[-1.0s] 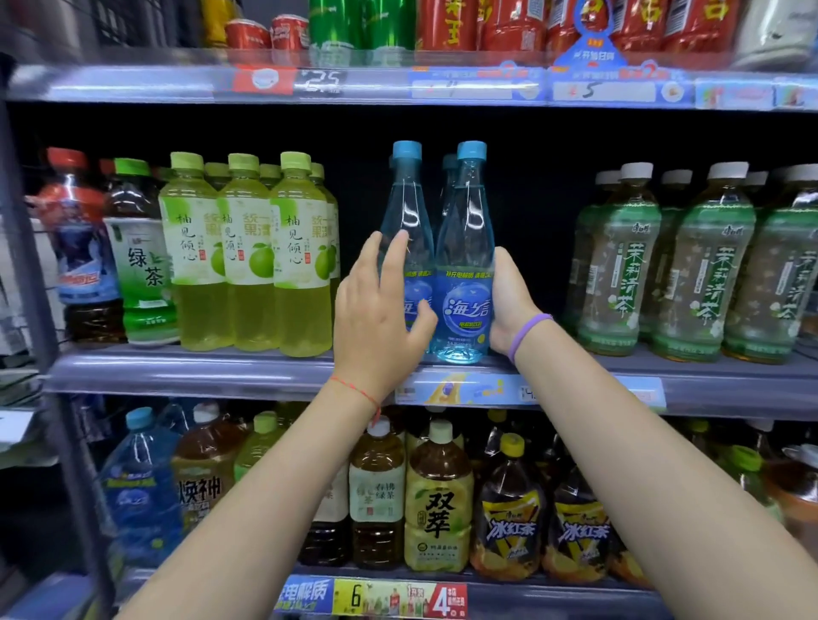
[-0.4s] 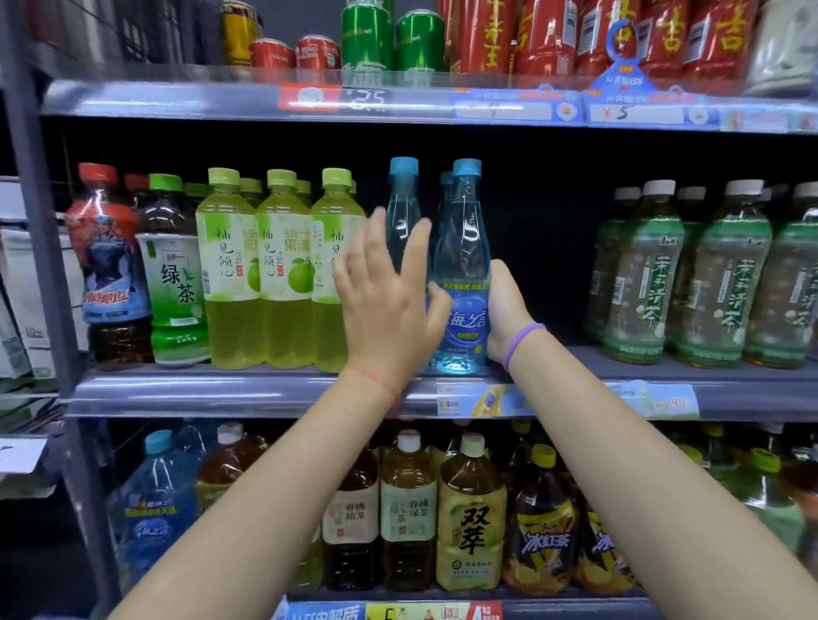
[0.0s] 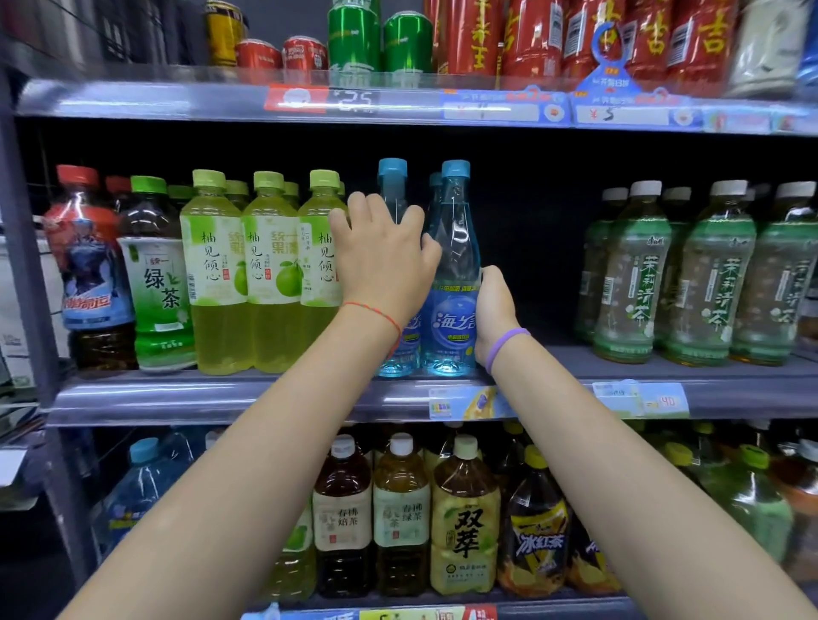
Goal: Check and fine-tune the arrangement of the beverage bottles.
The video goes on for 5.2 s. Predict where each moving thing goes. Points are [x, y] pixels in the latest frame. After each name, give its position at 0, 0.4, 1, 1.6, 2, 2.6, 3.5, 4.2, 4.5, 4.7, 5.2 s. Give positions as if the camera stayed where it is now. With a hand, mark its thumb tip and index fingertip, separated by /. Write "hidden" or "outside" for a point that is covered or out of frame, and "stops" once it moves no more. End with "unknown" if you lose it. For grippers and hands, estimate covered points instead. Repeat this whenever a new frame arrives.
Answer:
green jasmine tea bottle with white cap: [633, 274] [633, 274] [633, 274] [623, 275] [639, 274] [596, 277] [539, 275] [515, 275] stops
green jasmine tea bottle with white cap: [711, 276] [711, 276] [711, 276] [689, 276] [664, 275] [656, 277] [597, 276] [566, 275] [564, 277] [572, 276] [564, 276]
left hand: [411, 244]/[395, 244] [412, 247]/[404, 218] [627, 263]/[604, 237] [661, 280]/[597, 269] [704, 260]/[624, 263] [614, 228]/[571, 248] [519, 232]/[501, 256] [536, 274]/[522, 214] [527, 235]/[514, 224] [526, 229]/[513, 222] [530, 223]/[517, 219]
right hand: [472, 276]/[457, 290] [470, 278]/[449, 292] [695, 269]/[722, 242] [739, 253]/[691, 271] [709, 254]/[654, 273] [689, 253]/[630, 273] [613, 257]/[589, 277] [580, 261]/[564, 281] [600, 264]/[574, 283] [579, 255]/[567, 285] [595, 245]/[570, 268]

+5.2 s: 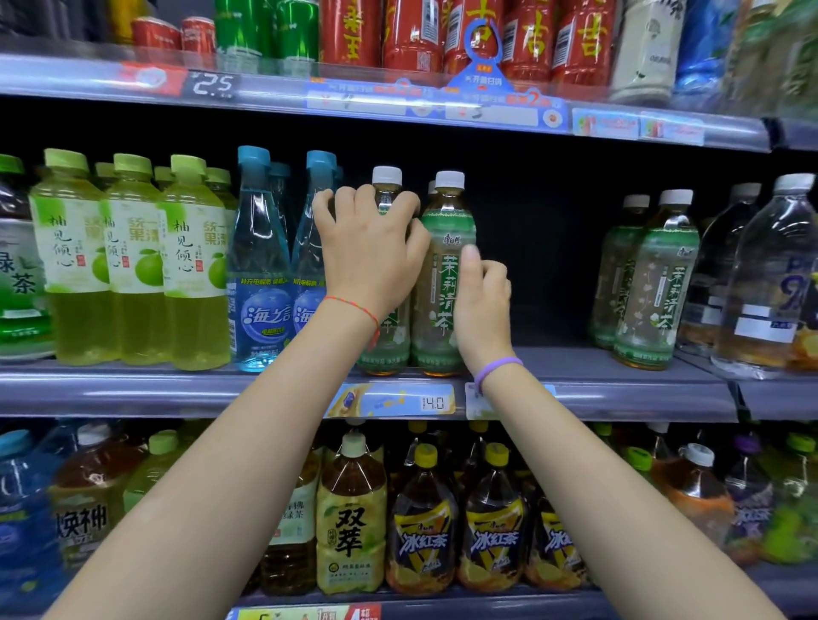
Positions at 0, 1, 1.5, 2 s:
green jasmine tea bottle with white cap: [658, 281] [658, 281] [657, 282] [629, 281]
left hand: [403, 219]/[397, 215] [568, 274]/[558, 250] [669, 284]/[668, 222] [651, 276]/[632, 210]
right hand: [467, 244]/[459, 267] [645, 245]/[653, 232] [666, 258]/[621, 273] [620, 264]/[605, 279]

